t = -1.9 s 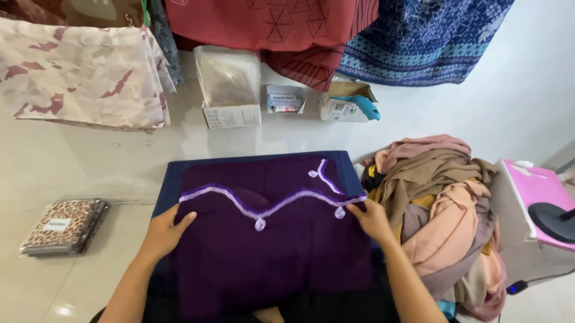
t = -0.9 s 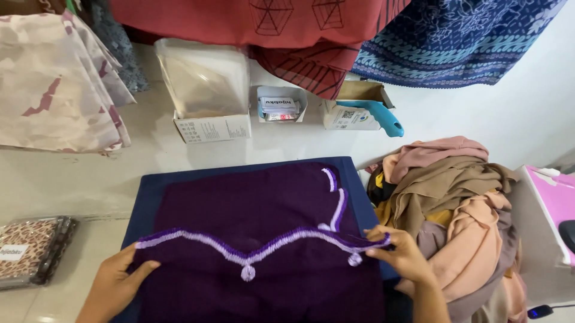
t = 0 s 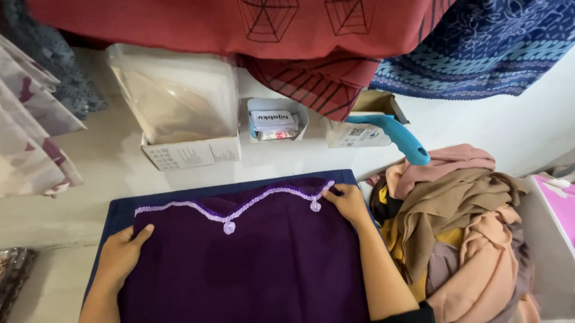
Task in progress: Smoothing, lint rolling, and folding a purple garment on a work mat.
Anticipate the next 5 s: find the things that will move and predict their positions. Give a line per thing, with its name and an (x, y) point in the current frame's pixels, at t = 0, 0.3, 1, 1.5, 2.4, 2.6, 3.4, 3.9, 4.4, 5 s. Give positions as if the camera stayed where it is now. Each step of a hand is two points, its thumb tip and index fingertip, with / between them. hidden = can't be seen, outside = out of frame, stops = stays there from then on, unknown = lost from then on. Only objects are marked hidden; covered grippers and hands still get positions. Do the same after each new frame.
purple garment with lilac trim: (244, 260) (240, 256) (241, 255) (244, 258) (255, 258) (255, 259) (254, 261) (253, 262) (246, 266) (264, 286)
left hand: (148, 231)/(147, 232) (144, 229)/(147, 231) (142, 228)/(145, 229) (144, 226)/(143, 224) (147, 233)/(149, 228) (144, 231)/(146, 229) (141, 230)/(134, 226) (137, 230)/(134, 231) (115, 229)/(107, 220) outside
right hand: (325, 194)/(328, 197) (323, 194)/(331, 190) (326, 196)/(330, 188) (328, 193)/(333, 185) (329, 192)/(341, 187) (330, 192)/(341, 187) (329, 193)/(342, 187) (328, 193)/(340, 195) (338, 193)/(338, 180) (413, 136)/(421, 131)

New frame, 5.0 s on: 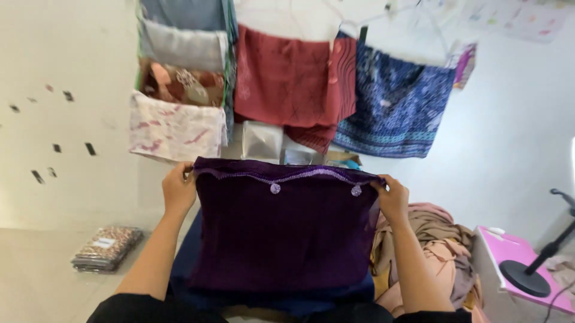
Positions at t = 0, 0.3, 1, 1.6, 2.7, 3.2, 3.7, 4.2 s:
purple garment with lilac trim: (286, 229) (298, 215) (317, 252) (276, 255) (280, 281) stops
lint roller with blue handle: (349, 164) (349, 164) (349, 164) (349, 164) (349, 164) (349, 164) (347, 176) (290, 217)
left hand: (195, 168)/(195, 169) (185, 135)/(186, 132) (199, 126)/(197, 126) (216, 217)/(214, 216) (244, 258)/(239, 242) (237, 245)/(231, 232) (217, 263)/(217, 253) (221, 255)/(224, 241)
right hand: (371, 182)/(375, 180) (402, 150)/(408, 150) (428, 141)/(424, 143) (344, 221)/(342, 221) (304, 262)/(305, 249) (354, 250)/(356, 238) (364, 192)/(370, 183) (329, 246)/(321, 230)

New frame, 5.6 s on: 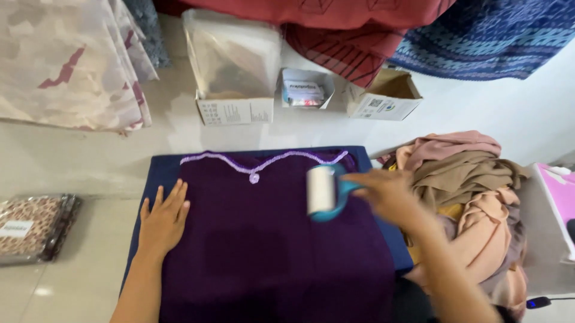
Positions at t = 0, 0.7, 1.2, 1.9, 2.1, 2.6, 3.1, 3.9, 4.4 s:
purple garment with lilac trim: (274, 240) (274, 240) (274, 240) (274, 240) (274, 240) (274, 240) (274, 240) (273, 230) (276, 226)
lint roller with blue handle: (332, 190) (315, 210) (368, 211) (318, 233) (380, 232) (448, 150) (418, 93) (408, 105) (408, 105)
left hand: (185, 203)/(185, 185) (185, 225)/(185, 205) (186, 224)/(185, 205) (185, 221)/(183, 202) (187, 220)/(185, 201) (190, 226)/(183, 202) (194, 222)/(188, 203) (184, 178)/(167, 170) (184, 175)/(176, 170)
right hand: (357, 190)/(345, 180) (333, 209)/(325, 206) (392, 211)/(380, 198) (335, 223)/(323, 220) (398, 228)/(385, 220) (467, 165)/(462, 143) (425, 93)/(422, 87) (341, 171)/(349, 155) (350, 173)/(353, 167)

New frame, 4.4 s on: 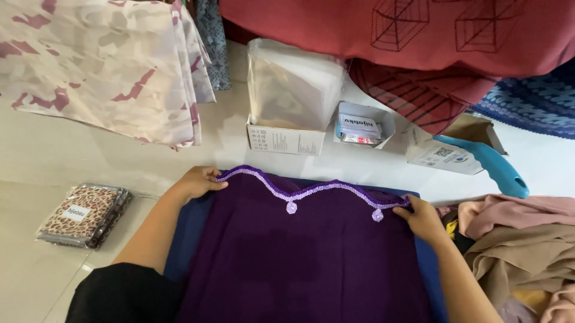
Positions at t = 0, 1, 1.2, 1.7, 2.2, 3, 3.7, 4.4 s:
purple garment with lilac trim: (307, 253) (308, 267) (306, 264) (307, 255) (306, 270) stops
left hand: (227, 185)/(220, 179) (209, 200)/(202, 189) (208, 193)/(215, 180) (217, 176)/(216, 163) (197, 239)/(191, 235) (226, 223)/(231, 214) (222, 199)/(226, 191) (226, 191)/(222, 189)
right hand: (394, 210)/(399, 204) (422, 229)/(419, 236) (420, 218)/(411, 209) (408, 188)/(406, 181) (415, 267)/(409, 252) (404, 234)/(396, 222) (394, 211)/(394, 200) (394, 206)/(398, 211)

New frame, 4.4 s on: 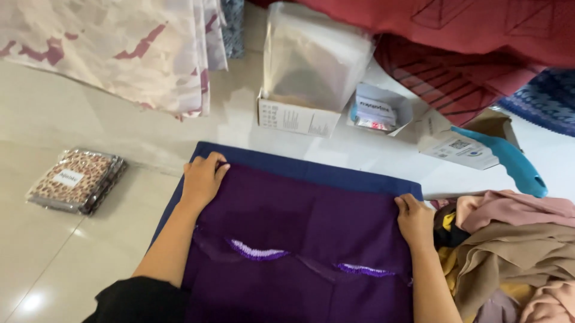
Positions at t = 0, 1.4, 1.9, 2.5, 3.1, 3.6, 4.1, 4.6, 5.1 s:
lint roller with blue handle: (499, 147) (499, 147) (499, 147) (499, 147) (499, 147) (499, 147) (499, 147) (518, 143) (511, 177)
left hand: (227, 167)/(223, 165) (193, 309)/(180, 310) (186, 297)/(178, 301) (184, 302)/(177, 292) (253, 211)/(243, 187) (253, 207)/(240, 183) (227, 201)/(224, 189) (217, 206)/(214, 187) (226, 200)/(228, 183)
right hand: (396, 197)/(399, 203) outside outside outside (377, 231)/(384, 210) (373, 224)/(381, 205) outside/(553, 195) (556, 150)/(572, 142) (517, 229)/(529, 204)

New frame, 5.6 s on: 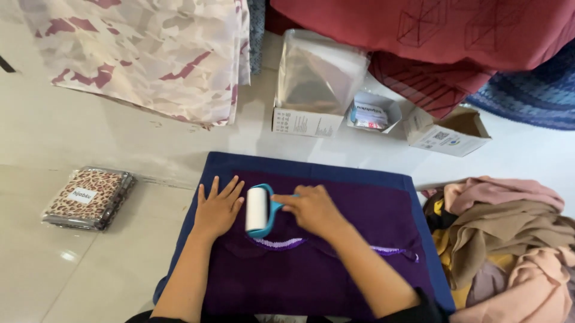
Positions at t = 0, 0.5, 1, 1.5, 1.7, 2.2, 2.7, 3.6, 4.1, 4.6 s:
purple garment with lilac trim: (316, 244) (316, 244) (316, 244) (316, 244) (316, 244) (316, 244) (316, 244) (316, 244) (328, 232) (319, 203)
lint roller with blue handle: (268, 208) (406, 220) (299, 194) (404, 196) (431, 204) (490, 132) (481, 137) (476, 131) stops
left hand: (241, 199)/(242, 185) (240, 204)/(239, 189) (240, 202)/(239, 187) (243, 205)/(238, 187) (242, 206)/(237, 187) (219, 193)/(222, 182) (220, 227)/(222, 215) (224, 278)/(251, 277) (222, 264)/(225, 256) (235, 171)/(229, 175)
right hand: (283, 208)/(273, 200) (428, 225)/(420, 217) (313, 191)/(304, 185) (428, 198)/(414, 187) (456, 207)/(443, 195) (522, 163)/(521, 140) (514, 138)/(511, 130) (437, 298)/(420, 290) (447, 287)/(432, 269) (410, 187)/(408, 189)

